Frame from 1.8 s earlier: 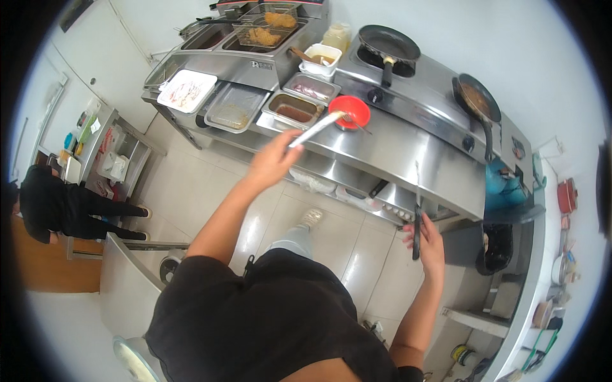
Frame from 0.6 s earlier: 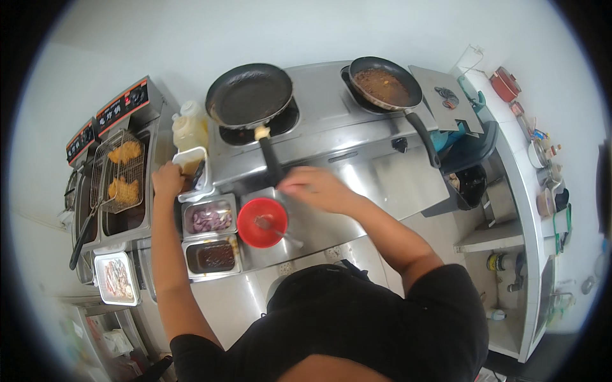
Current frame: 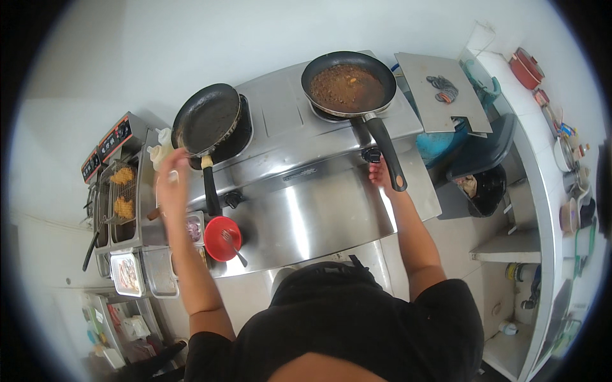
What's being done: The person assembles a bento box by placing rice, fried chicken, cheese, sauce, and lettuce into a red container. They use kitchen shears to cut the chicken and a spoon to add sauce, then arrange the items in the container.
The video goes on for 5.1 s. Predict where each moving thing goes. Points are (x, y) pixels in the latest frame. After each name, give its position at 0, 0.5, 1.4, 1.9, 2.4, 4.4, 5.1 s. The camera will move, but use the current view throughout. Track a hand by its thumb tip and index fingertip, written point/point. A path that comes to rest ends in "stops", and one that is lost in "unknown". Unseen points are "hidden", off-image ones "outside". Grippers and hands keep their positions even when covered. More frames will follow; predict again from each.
black frying pan with brown sauce: (348, 85) (348, 85) (166, 184) (184, 363) (194, 372) outside outside
left hand: (183, 163)/(180, 153) (393, 136)/(388, 141) (233, 291)/(241, 291) (248, 379)/(251, 377) (242, 373)/(244, 370) outside outside
right hand: (379, 158)/(372, 165) (385, 175)/(377, 175) (303, 199)/(303, 201) (186, 177)/(189, 172) (167, 149)/(168, 147) outside outside

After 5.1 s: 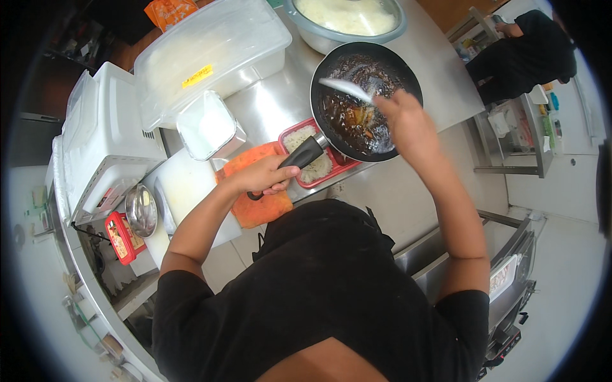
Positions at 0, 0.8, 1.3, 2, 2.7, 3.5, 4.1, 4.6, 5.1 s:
white plastic rice paddle: (354, 92) (373, 124) (369, 128) (365, 136) (362, 136) (359, 137) (354, 135) (344, 129) (345, 125)
black frying pan with brown sauce: (366, 101) (350, 83) (349, 85) (354, 97) (348, 98) (346, 96) (337, 95) (322, 89) (324, 85)
left hand: (298, 170)/(294, 179) (280, 168)/(277, 163) (275, 167)/(273, 161) (275, 175)/(280, 158) (274, 185)/(271, 174) (280, 187)/(274, 178) (270, 189)/(260, 180) (261, 185)/(252, 173) (257, 180)/(248, 168)
right hand: (393, 115)/(382, 102) (413, 144)/(405, 135) (405, 149)/(398, 140) (401, 157)/(396, 148) (397, 154)/(392, 146) (396, 153)/(390, 146) (390, 152)/(383, 143) (380, 146)/(373, 136) (382, 142)/(374, 132)

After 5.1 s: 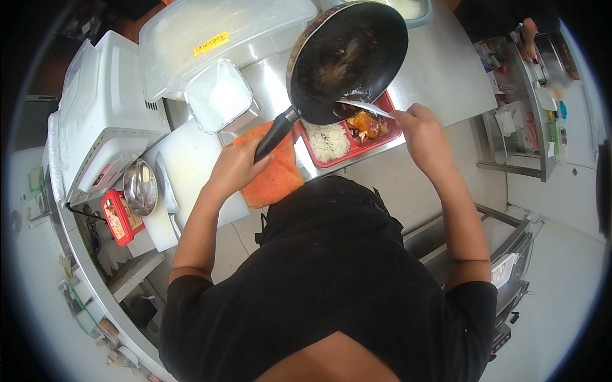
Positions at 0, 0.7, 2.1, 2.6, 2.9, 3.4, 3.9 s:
white plastic rice paddle: (367, 106) (370, 109) (396, 130) (405, 132) (425, 130) (387, 122) (434, 96)
black frying pan with brown sauce: (348, 63) (355, 64) (332, 42) (347, 38) (352, 59) (378, 75) (383, 83)
left hand: (270, 157)/(260, 143) (268, 156)/(260, 138) (284, 157)/(280, 151) (286, 157)/(283, 149) (287, 162)/(282, 146) (286, 150)/(282, 134) (285, 144)/(285, 126)
right hand: (405, 127)/(396, 116) (411, 126)/(402, 115) (415, 156)/(414, 153) (418, 165)/(417, 160) (431, 169)/(430, 161) (415, 145)/(410, 136) (457, 143)/(456, 132)

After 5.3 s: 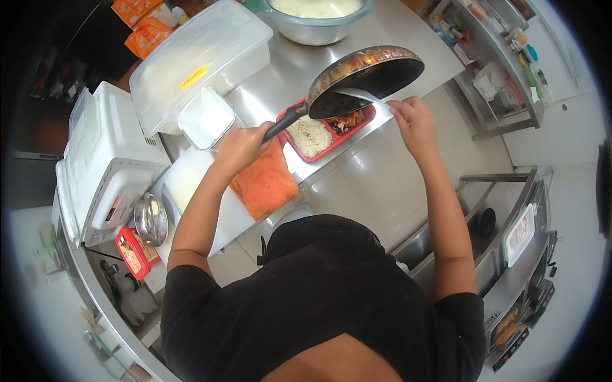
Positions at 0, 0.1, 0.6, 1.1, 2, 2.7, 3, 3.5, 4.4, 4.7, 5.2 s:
white plastic rice paddle: (363, 95) (356, 108) (364, 118) (367, 119) (448, 200) outside outside outside hidden hidden hidden
black frying pan with brown sauce: (365, 82) (368, 81) (364, 86) (353, 68) (424, 134) outside outside outside hidden hidden hidden
red bento box with rice and chicken: (326, 128) (326, 128) (326, 128) (326, 128) (326, 128) (326, 128) (326, 128) (326, 128) (326, 128) (322, 121) (394, 116)
left hand: (272, 139)/(271, 127) (270, 138)/(270, 127) (267, 141)/(269, 128) (267, 143)/(265, 132) (309, 207)/(305, 199) outside outside outside (283, 139)/(274, 133) (290, 146)/(288, 141) (358, 119)/(353, 114)
right hand: (394, 114)/(390, 108) (388, 120)/(384, 113) (391, 127)/(388, 121) (394, 134)/(393, 129) (442, 238)/(437, 228) outside outside outside (446, 169)/(444, 160) (367, 109)/(368, 107) (426, 128)/(423, 130)

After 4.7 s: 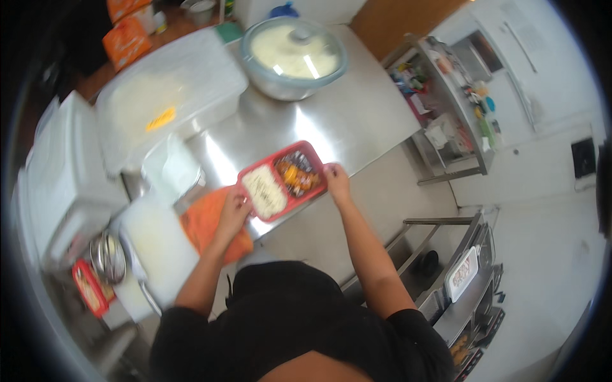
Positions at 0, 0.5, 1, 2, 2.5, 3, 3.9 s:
red bento box with rice and chicken: (282, 180) (351, 176) (440, 183) (462, 111) (453, 99) (455, 93) (460, 91)
left hand: (249, 201)/(246, 195) (315, 178)/(310, 172) (415, 173)/(414, 167) (450, 99)/(450, 97) (447, 84)/(445, 83) (449, 78)/(450, 74) (473, 120)/(470, 120)
right hand: (325, 168)/(326, 165) (377, 186)/(375, 187) (449, 201)/(447, 201) (469, 128)/(469, 128) (477, 121)/(478, 120) (479, 127)/(481, 126) (477, 112)/(477, 114)

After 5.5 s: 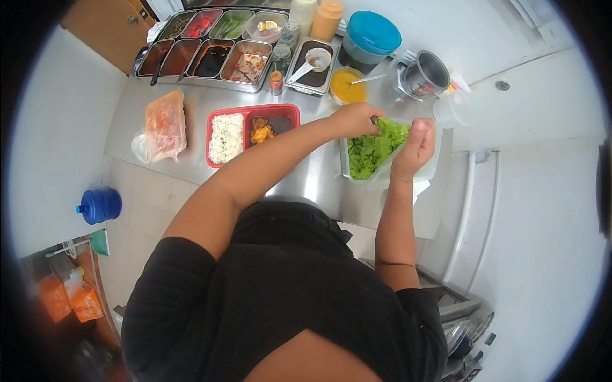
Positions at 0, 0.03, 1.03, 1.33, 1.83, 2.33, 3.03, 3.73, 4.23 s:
translucent plastic container lid: (404, 155) (404, 155) (399, 155) (390, 146) (386, 143) (386, 143) (389, 143) (413, 124) (413, 124)
green lettuce leaf: (386, 129) (387, 129) (294, 84) (285, 83) (286, 104) (290, 120) (289, 127) (284, 125) (280, 122)
small lettuce scrap: hidden hidden hidden hidden hidden hidden hidden (312, 124) (271, 104)
left hand: (376, 134)/(382, 122) (379, 132)/(384, 119) (286, 75)/(304, 61) (275, 75)/(295, 60) (278, 95)/(290, 81) (282, 117)/(292, 105) (282, 127)/(289, 122) (273, 114)/(282, 112) (257, 104)/(261, 98)
right hand: (419, 121)/(411, 132) (419, 120)/(411, 131) (408, 115)/(403, 127) (382, 103)/(383, 115) (375, 99)/(377, 112) (368, 100)/(371, 110) (348, 99)/(353, 106) (313, 126)/(312, 120) (282, 104)/(282, 99)

